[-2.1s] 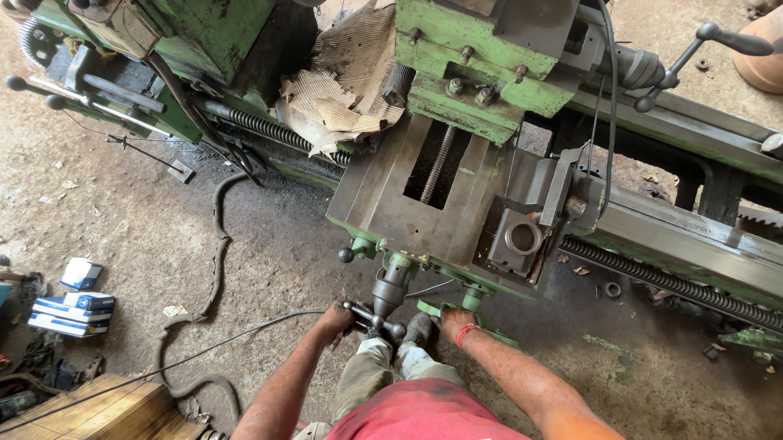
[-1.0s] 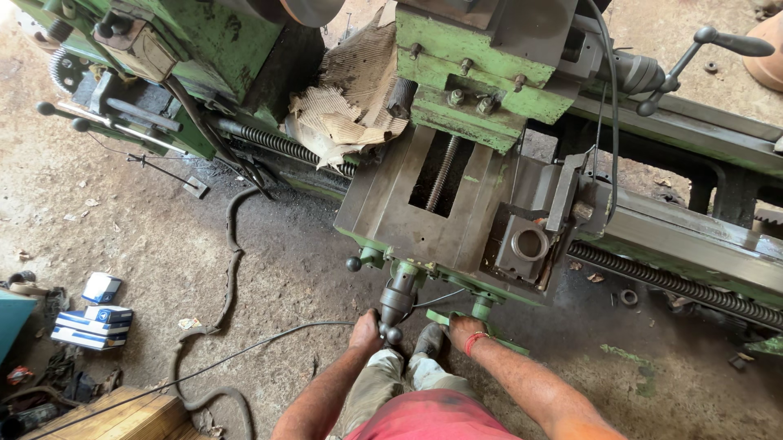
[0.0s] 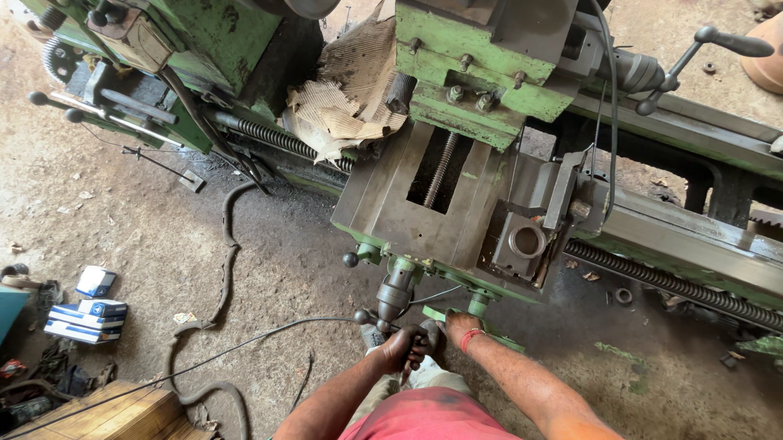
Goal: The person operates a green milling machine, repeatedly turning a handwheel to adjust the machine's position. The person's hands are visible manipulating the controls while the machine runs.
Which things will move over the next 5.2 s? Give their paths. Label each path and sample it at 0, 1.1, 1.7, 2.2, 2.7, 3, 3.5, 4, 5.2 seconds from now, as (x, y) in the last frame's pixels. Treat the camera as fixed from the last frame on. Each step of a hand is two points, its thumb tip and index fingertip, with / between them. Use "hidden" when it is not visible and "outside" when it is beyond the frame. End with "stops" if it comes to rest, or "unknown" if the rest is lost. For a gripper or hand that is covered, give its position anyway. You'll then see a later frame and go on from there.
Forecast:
left hand: (426, 332)/(416, 341) (378, 344)/(382, 332) (356, 336)/(371, 329) (357, 330)/(367, 324) (359, 319)/(365, 316) (375, 321)/(370, 310) (398, 319)/(394, 318) (415, 326)/(408, 340) (425, 347)/(414, 362)

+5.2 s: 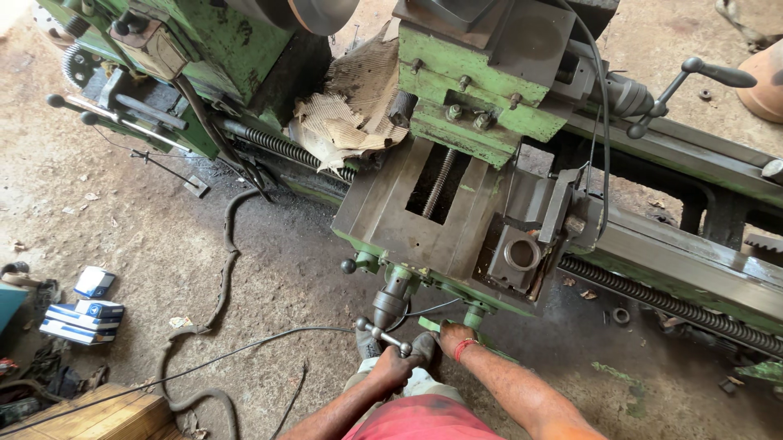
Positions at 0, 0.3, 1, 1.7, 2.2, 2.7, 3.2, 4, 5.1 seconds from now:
left hand: (420, 356)/(408, 371) (400, 354)/(388, 357) (357, 340)/(373, 329) (357, 335)/(367, 329) (366, 325)/(363, 315) (370, 332)/(369, 323) (382, 333)/(381, 324) (409, 340)/(403, 349) (398, 358)/(380, 338)

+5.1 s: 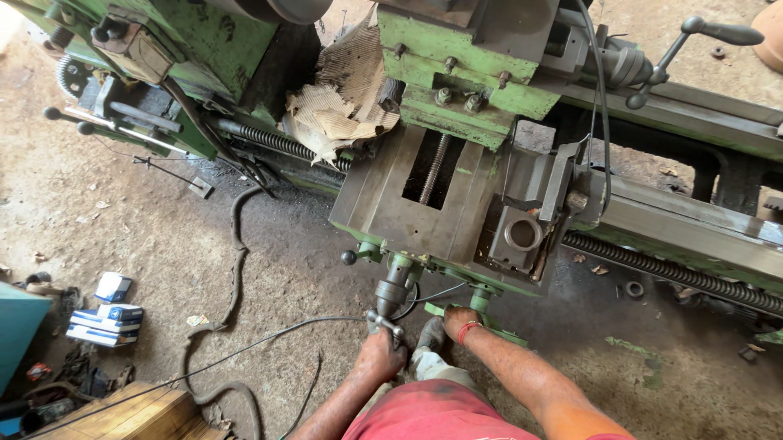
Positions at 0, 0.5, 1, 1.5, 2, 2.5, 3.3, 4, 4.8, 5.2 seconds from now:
steel ball-ended crank handle: (380, 320) (379, 329) (377, 337) (377, 344) (379, 342) (380, 343) (382, 345) (380, 326) (381, 327) (388, 325)
left hand: (400, 348)/(382, 328) (379, 340)/(379, 325) (370, 356)/(379, 341) (351, 352)/(371, 340) (355, 342)/(366, 338) (370, 337)/(376, 334) (403, 346)/(403, 350) (422, 330)/(412, 341) (411, 349)/(405, 358) (383, 340)/(386, 333)
right hand: (441, 315)/(448, 310) (438, 315)/(447, 310) (433, 333)/(448, 334) (431, 337)/(447, 334) (433, 335)/(449, 334) (433, 336)/(450, 333) (448, 334)/(449, 334) (431, 320)/(448, 316) (441, 315)/(445, 315) (443, 315)/(449, 314)

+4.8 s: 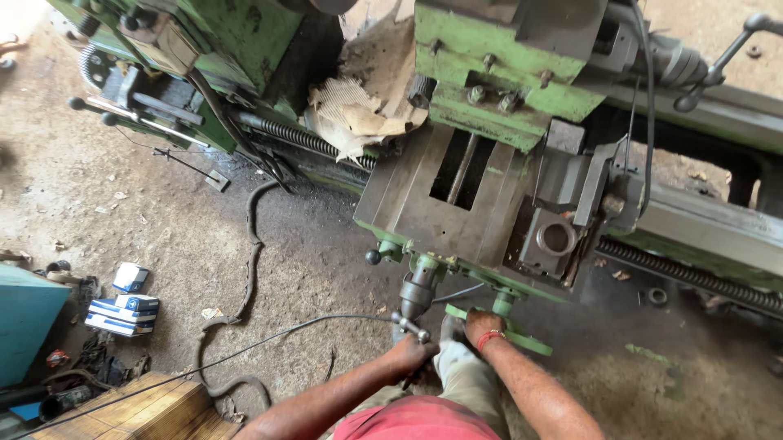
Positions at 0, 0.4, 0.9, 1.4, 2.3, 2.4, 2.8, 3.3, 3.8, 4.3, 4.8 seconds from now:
left hand: (437, 348)/(431, 357) (408, 338)/(411, 330) (385, 322)/(395, 317) (381, 308)/(384, 297) (407, 332)/(392, 301) (411, 330)/(392, 302) (429, 330)/(432, 341) (445, 338)/(441, 348) (453, 353)/(439, 368) (424, 350)/(401, 331) (395, 342)/(399, 329)
right hand: (466, 314)/(469, 314) (469, 314)/(474, 313) (462, 316)/(472, 315) (468, 314)/(472, 313) (459, 328)/(472, 329) (459, 329)/(471, 330) (458, 329)/(471, 332) (458, 328)/(472, 329) (462, 323)/(468, 324) stops

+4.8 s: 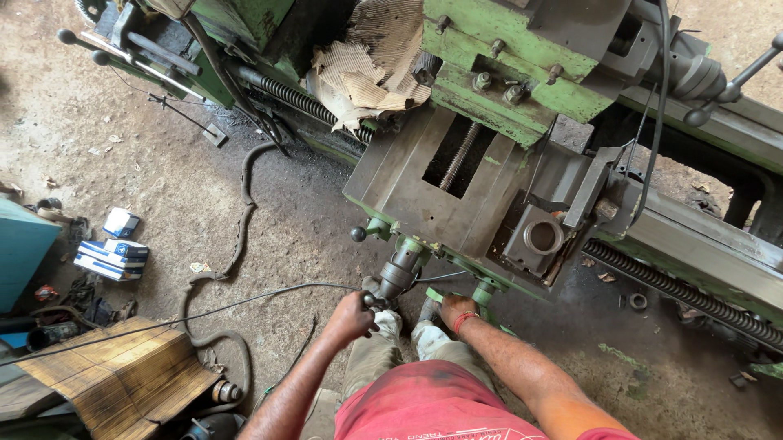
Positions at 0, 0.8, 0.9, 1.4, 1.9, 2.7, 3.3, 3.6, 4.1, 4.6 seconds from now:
left hand: (369, 317)/(374, 305) (357, 290)/(355, 276) (366, 299)/(354, 273) (383, 308)/(368, 277) (397, 302)/(398, 302) (408, 305)/(427, 327) (412, 327)/(404, 332) (390, 321)/(377, 309) (363, 310)/(374, 298) (356, 302)/(366, 297)

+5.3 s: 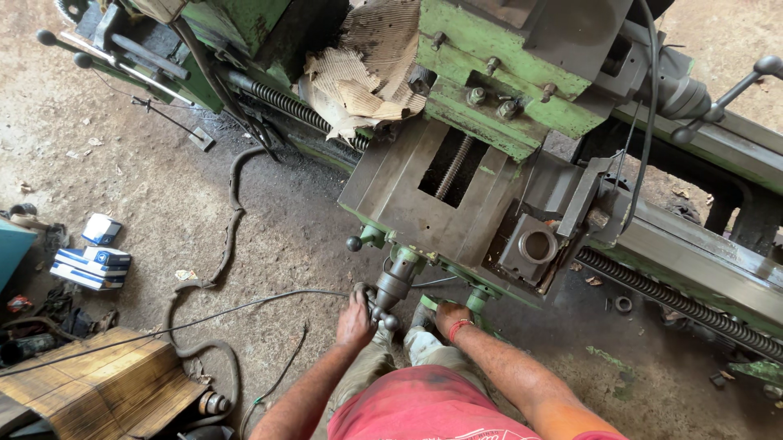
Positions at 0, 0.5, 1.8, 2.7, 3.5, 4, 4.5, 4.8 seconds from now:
left hand: (372, 317)/(357, 288) (393, 310)/(392, 306) (418, 324)/(419, 342) (360, 318)/(371, 305) (351, 303)/(360, 300) (361, 301)/(365, 291) (395, 315)/(394, 313) (402, 308)/(402, 321)

